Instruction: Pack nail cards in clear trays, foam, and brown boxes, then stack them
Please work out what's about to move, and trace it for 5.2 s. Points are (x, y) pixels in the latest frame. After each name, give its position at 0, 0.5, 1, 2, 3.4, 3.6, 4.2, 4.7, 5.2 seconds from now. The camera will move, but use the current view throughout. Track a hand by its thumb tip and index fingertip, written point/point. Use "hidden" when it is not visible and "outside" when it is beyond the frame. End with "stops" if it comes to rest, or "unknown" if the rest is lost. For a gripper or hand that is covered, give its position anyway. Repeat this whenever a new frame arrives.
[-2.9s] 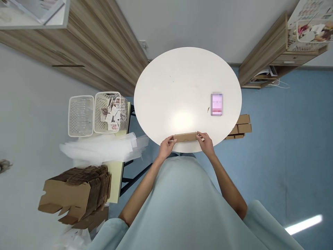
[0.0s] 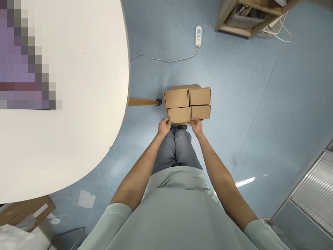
left hand: (169, 122)/(171, 119) (170, 140)/(172, 139) (188, 188)/(186, 177) unknown
right hand: (188, 120)/(189, 119) (195, 140)/(198, 140) (222, 180)/(220, 169) unknown

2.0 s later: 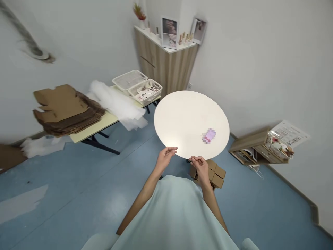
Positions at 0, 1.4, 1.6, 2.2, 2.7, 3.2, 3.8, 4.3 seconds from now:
white card with pink press-on nails: hidden hidden hidden (138, 95) (147, 91) (167, 99) (164, 96) (161, 94)
left hand: (175, 150)/(176, 150) (133, 97)/(135, 97) (137, 97)/(139, 97) (137, 97)/(138, 100) (147, 90)/(144, 91) (165, 98)/(163, 101) (160, 94)/(165, 101) (159, 96)/(160, 94)
right hand: (192, 159)/(194, 160) (145, 98)/(148, 102) (143, 95)/(145, 100) (145, 95)/(148, 101) (155, 96)/(157, 101) (173, 97)/(172, 101) (169, 92)/(169, 97) (165, 92)/(165, 96)

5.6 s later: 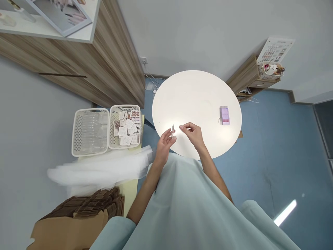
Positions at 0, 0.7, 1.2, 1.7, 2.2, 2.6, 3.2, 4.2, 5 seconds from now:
white card with pink press-on nails: (173, 131) (176, 130) (178, 132) (176, 137) (178, 136) (185, 133) (183, 136) (171, 139) hidden
left hand: (176, 137)/(172, 129) (174, 135)/(175, 136) (173, 134)/(173, 136) (170, 133)/(170, 138) (174, 133)/(174, 136) (187, 140)/(183, 135) (186, 140)/(184, 140) (152, 147)/(151, 145) (97, 143)/(96, 135)
right hand: (180, 125)/(181, 129) (182, 127)/(184, 131) (180, 138)/(182, 141) (174, 143)/(181, 134) (175, 142)/(178, 138) (190, 131)/(181, 135) (185, 138)/(183, 138) (174, 143)/(170, 138) (137, 141)/(137, 137)

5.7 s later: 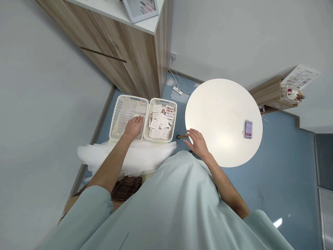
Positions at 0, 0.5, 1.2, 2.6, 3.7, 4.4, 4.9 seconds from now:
clear hinged plastic tray: hidden (139, 118) (163, 122) (229, 144) (236, 141) (226, 143) (217, 148)
left hand: (139, 129)/(144, 117) (139, 126)/(143, 119) (170, 122)/(161, 113) (231, 145)/(220, 138) (238, 142)/(228, 138) (226, 143)/(218, 139) (220, 149)/(210, 141)
right hand: (185, 140)/(184, 136) (187, 141)/(185, 138) (193, 141)/(192, 136) (235, 146)/(231, 143) (251, 125)/(249, 123) (233, 145)/(234, 136) (218, 154)/(218, 143)

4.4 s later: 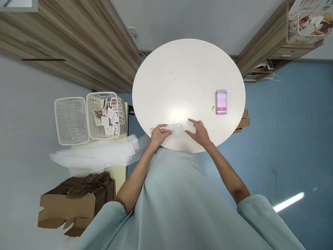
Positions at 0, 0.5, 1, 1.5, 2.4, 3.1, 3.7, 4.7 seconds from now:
white card with pink press-on nails: (152, 131) (152, 131) (152, 131) (152, 131) (153, 130) (156, 131) (157, 131) (155, 139)
clear hinged plastic tray: (177, 130) (163, 139) (150, 145) (138, 146) (126, 144) (134, 140) (152, 132) (154, 133)
left hand: (173, 132)/(168, 126) (157, 141)/(156, 131) (142, 150)/(146, 132) (127, 153)/(135, 133) (123, 147)/(124, 138) (132, 142)/(131, 135) (146, 134)/(150, 127) (147, 135)/(152, 128)
right hand: (186, 131)/(187, 119) (167, 146)/(164, 133) (151, 151)/(151, 141) (142, 140)/(148, 139) (154, 135)/(154, 126) (159, 131)/(159, 128) (163, 130)/(165, 129) (161, 136)/(161, 136)

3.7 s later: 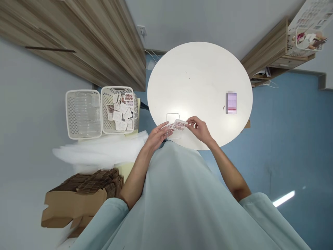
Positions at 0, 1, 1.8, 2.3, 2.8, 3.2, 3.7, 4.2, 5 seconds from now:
white card with pink press-on nails: (180, 125) (178, 133) (175, 136) (174, 133) (175, 132) (175, 131) (172, 131) (165, 126) (167, 127)
clear hinged plastic tray: (173, 126) (177, 126) (175, 130) (174, 133) (175, 132) (175, 131) (172, 131) (165, 126) (167, 127)
left hand: (169, 127)/(170, 122) (173, 128)/(174, 122) (170, 131)/(173, 126) (166, 126)/(171, 125) (171, 129)/(173, 124) (172, 134)/(170, 128) (168, 136)/(166, 130) (163, 130)/(161, 130) (159, 142)/(159, 137)
right hand: (187, 124)/(187, 123) (183, 130)/(182, 130) (182, 113)/(182, 117) (181, 136)/(181, 134) (181, 137)/(182, 138) (180, 136)/(181, 139) (176, 136)/(178, 138) (170, 130)/(171, 134) (179, 137)/(177, 138)

